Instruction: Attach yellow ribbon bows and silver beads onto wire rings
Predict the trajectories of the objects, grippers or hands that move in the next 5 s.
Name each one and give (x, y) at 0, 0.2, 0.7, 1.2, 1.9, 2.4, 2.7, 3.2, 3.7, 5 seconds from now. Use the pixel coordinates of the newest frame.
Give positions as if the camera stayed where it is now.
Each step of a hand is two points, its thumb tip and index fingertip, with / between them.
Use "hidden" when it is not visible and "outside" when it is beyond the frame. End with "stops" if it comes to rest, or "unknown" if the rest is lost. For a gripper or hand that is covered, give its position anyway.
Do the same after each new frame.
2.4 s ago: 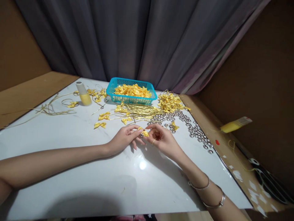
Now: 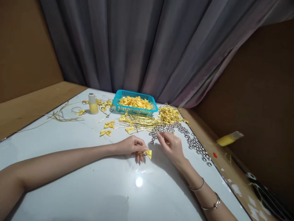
thin gold cord: hidden hidden hidden hidden (146, 140) (143, 142) (141, 138) (139, 132) hidden (139, 149)
left hand: (151, 149)/(145, 154) (148, 154)/(147, 158) (148, 141)/(149, 144) (145, 136)/(146, 137) (146, 136)/(148, 130) (146, 132)/(146, 139) (146, 134)/(145, 140) (144, 130)/(145, 135) (135, 125)/(136, 130) (138, 152)/(140, 151)
right hand: (158, 136)/(156, 142) (153, 134)/(151, 135) (158, 132)/(154, 134) (158, 133)/(153, 135) (160, 133)/(153, 127) (149, 136)/(145, 127) (151, 124)/(144, 122) (141, 118)/(136, 119) (127, 135)/(129, 143) (144, 148)/(140, 147)

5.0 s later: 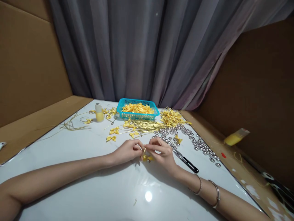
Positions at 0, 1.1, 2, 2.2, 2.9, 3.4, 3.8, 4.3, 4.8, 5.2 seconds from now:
thin gold cord: (143, 150) (145, 148) (146, 148) (145, 147) (144, 160) (144, 162) (145, 160) (144, 156) stops
left hand: (143, 153)/(144, 152) (144, 156)/(148, 157) (147, 150)/(146, 151) (147, 151)/(145, 153) (145, 166)/(143, 168) (147, 164)/(146, 169) (143, 163)/(143, 167) (141, 159)/(142, 161) (141, 158)/(142, 160) (142, 156)/(143, 158)
right hand: (148, 148)/(144, 148) (146, 146)/(145, 145) (146, 145)/(145, 149) (147, 147)/(143, 144) (144, 160)/(147, 162) (145, 162)/(148, 163) (147, 158)/(145, 162) (146, 156)/(144, 157) (149, 156)/(141, 157) (150, 154)/(143, 155)

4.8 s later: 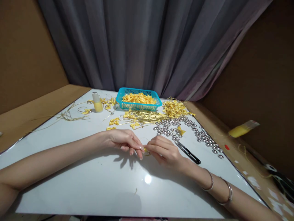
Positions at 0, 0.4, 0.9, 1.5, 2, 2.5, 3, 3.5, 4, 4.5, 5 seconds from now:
thin gold cord: (144, 149) (144, 147) (149, 142) (152, 147) (154, 144) (154, 142) (155, 145) (156, 147) (155, 147) (152, 147) (152, 149)
left hand: (143, 151)/(143, 153) (143, 149)/(144, 150) (147, 137)/(145, 140) (147, 147)/(148, 143) (153, 148)/(154, 148) (155, 149)/(154, 150) (156, 148)/(156, 150) (158, 153)/(154, 155) (157, 151)/(154, 154) (156, 151)/(149, 148) (152, 148)/(149, 154)
right hand: (151, 148)/(142, 150) (152, 147)/(145, 148) (156, 138)/(152, 140) (158, 145)/(153, 147) (161, 144)/(154, 145) (163, 143)/(155, 139) (167, 147)/(154, 139) (164, 148)/(152, 146) (165, 148)/(153, 147) (161, 146)/(154, 147) (158, 146)/(153, 150)

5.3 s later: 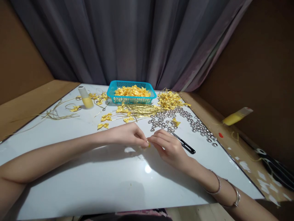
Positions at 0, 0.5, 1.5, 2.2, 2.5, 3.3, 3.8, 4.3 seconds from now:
yellow ribbon bow with silver bead: (147, 145) (147, 145) (147, 145) (147, 145) (147, 145) (144, 125) (143, 127) (140, 134)
thin gold cord: (147, 141) (146, 148) (146, 156) (147, 152) (148, 148) (148, 141) (152, 148) (159, 141)
left hand: (147, 146)/(146, 149) (146, 145)/(148, 151) (145, 159)/(145, 166) (144, 152)/(146, 154) (140, 140)/(140, 134) (138, 123)/(140, 129) (140, 121)/(146, 125) (138, 129)/(143, 133)
right hand: (153, 140)/(147, 143) (149, 144)/(146, 145) (146, 154)/(149, 160) (149, 151)/(148, 155) (151, 147)/(151, 152) (155, 140)/(153, 146) (158, 144)/(157, 146) (165, 138)/(160, 138)

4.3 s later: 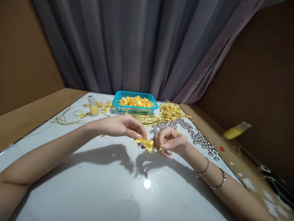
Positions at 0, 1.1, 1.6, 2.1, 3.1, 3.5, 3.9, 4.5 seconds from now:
yellow ribbon bow with silver bead: (144, 143) (138, 124) (149, 134) (151, 134) (151, 138) (152, 137) (152, 137) (152, 141)
thin gold cord: (160, 150) (153, 156) (153, 137) (155, 137) (155, 138) (155, 140) (155, 143) (155, 143)
left hand: (142, 138)/(146, 142) (139, 118)/(142, 121) (146, 133)/(151, 137) (148, 134)/(152, 138) (152, 136)/(148, 146) (153, 139)/(146, 146) (152, 140)/(146, 147) (153, 137)/(147, 147)
right hand: (166, 148)/(162, 148) (157, 156)/(159, 160) (154, 135)/(154, 142) (155, 134)/(153, 139) (163, 139)/(158, 144) (162, 142)/(155, 144) stops

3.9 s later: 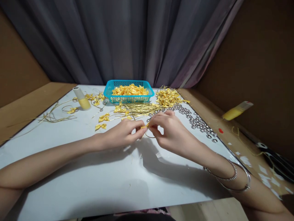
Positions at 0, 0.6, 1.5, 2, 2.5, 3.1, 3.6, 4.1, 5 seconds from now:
right hand: (157, 131)/(150, 134) (157, 132)/(151, 135) (154, 132)/(151, 136) (157, 131)/(149, 133) (151, 128)/(152, 132) (151, 128)/(151, 133) (153, 129)/(151, 134) (155, 130)/(150, 134) (150, 131)/(147, 133)

